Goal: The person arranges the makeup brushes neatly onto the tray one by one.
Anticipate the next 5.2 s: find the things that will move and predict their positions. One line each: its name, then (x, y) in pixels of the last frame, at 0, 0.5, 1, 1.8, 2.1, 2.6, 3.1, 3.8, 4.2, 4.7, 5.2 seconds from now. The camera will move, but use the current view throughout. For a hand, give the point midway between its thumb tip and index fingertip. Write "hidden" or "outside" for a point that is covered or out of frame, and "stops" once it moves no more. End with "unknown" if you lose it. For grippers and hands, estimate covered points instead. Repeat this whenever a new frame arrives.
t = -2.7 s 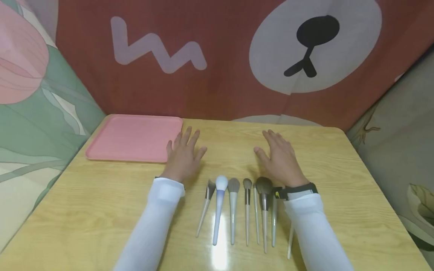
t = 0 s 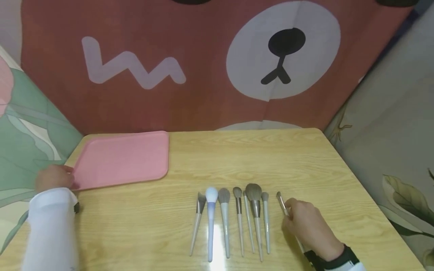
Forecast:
pink tray: (123, 160) (128, 162) (136, 161) (154, 160) (167, 160) (190, 159) (209, 160) (223, 160) stops
small white-handled eyeshadow brush: (291, 223) (281, 189) (267, 175) (264, 168) (266, 168) (266, 165) (267, 164) (264, 155) (261, 156) (259, 158) (257, 160)
left hand: (72, 175) (77, 178) (81, 181) (104, 181) (119, 179) (145, 175) (164, 173) (179, 176) stops
right hand: (289, 214) (282, 179) (267, 165) (264, 158) (265, 157) (265, 155) (266, 156) (265, 148) (262, 149) (261, 151) (259, 154)

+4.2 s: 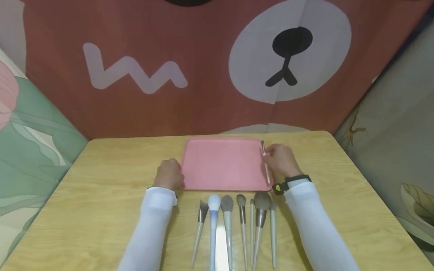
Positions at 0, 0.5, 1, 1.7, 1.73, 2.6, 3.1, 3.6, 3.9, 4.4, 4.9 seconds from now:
right hand: (267, 154) (265, 156) (263, 159) (264, 161) (264, 162) (263, 160) (263, 160) (263, 158) (262, 156) (276, 164) (276, 214)

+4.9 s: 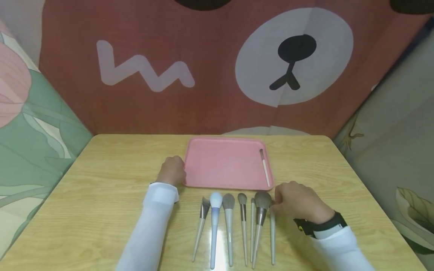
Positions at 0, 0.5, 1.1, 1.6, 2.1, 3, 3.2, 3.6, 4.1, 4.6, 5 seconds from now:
small gray-green brush with a rounded head: (273, 231) (284, 224) (298, 206) (300, 202) (297, 195) (280, 160) (278, 157) (263, 162) (258, 164) stops
right hand: (277, 211) (285, 212) (292, 190) (293, 186) (292, 179) (281, 150) (278, 148) (263, 149) (259, 153) (259, 156) (259, 157)

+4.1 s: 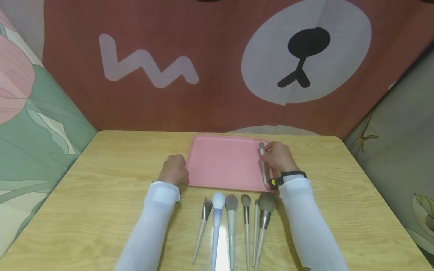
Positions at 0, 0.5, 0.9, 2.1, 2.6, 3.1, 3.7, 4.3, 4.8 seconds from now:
right hand: (264, 154) (265, 157) (264, 157) (266, 159) (265, 159) (264, 160) (264, 160) (264, 154) (274, 166)

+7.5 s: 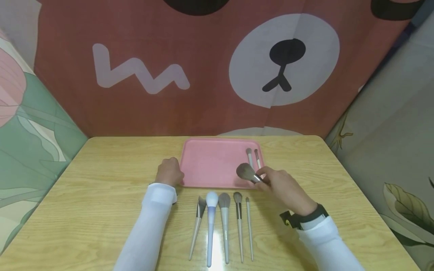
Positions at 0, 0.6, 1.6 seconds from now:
large brown powder brush: (275, 189) (276, 180) (258, 161)
right hand: (259, 182) (265, 173) (256, 153)

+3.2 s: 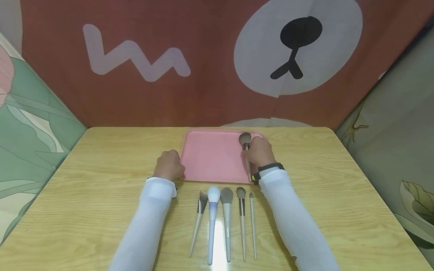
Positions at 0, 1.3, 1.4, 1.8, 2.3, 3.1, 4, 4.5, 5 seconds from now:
thin gray detail brush: (254, 225) (254, 225) (254, 225) (254, 225) (254, 225) (254, 225) (254, 224) (269, 211) (270, 208)
right hand: (248, 154) (251, 153) (252, 153) (251, 153) (250, 154) (247, 148) (256, 222) (266, 209) (266, 204)

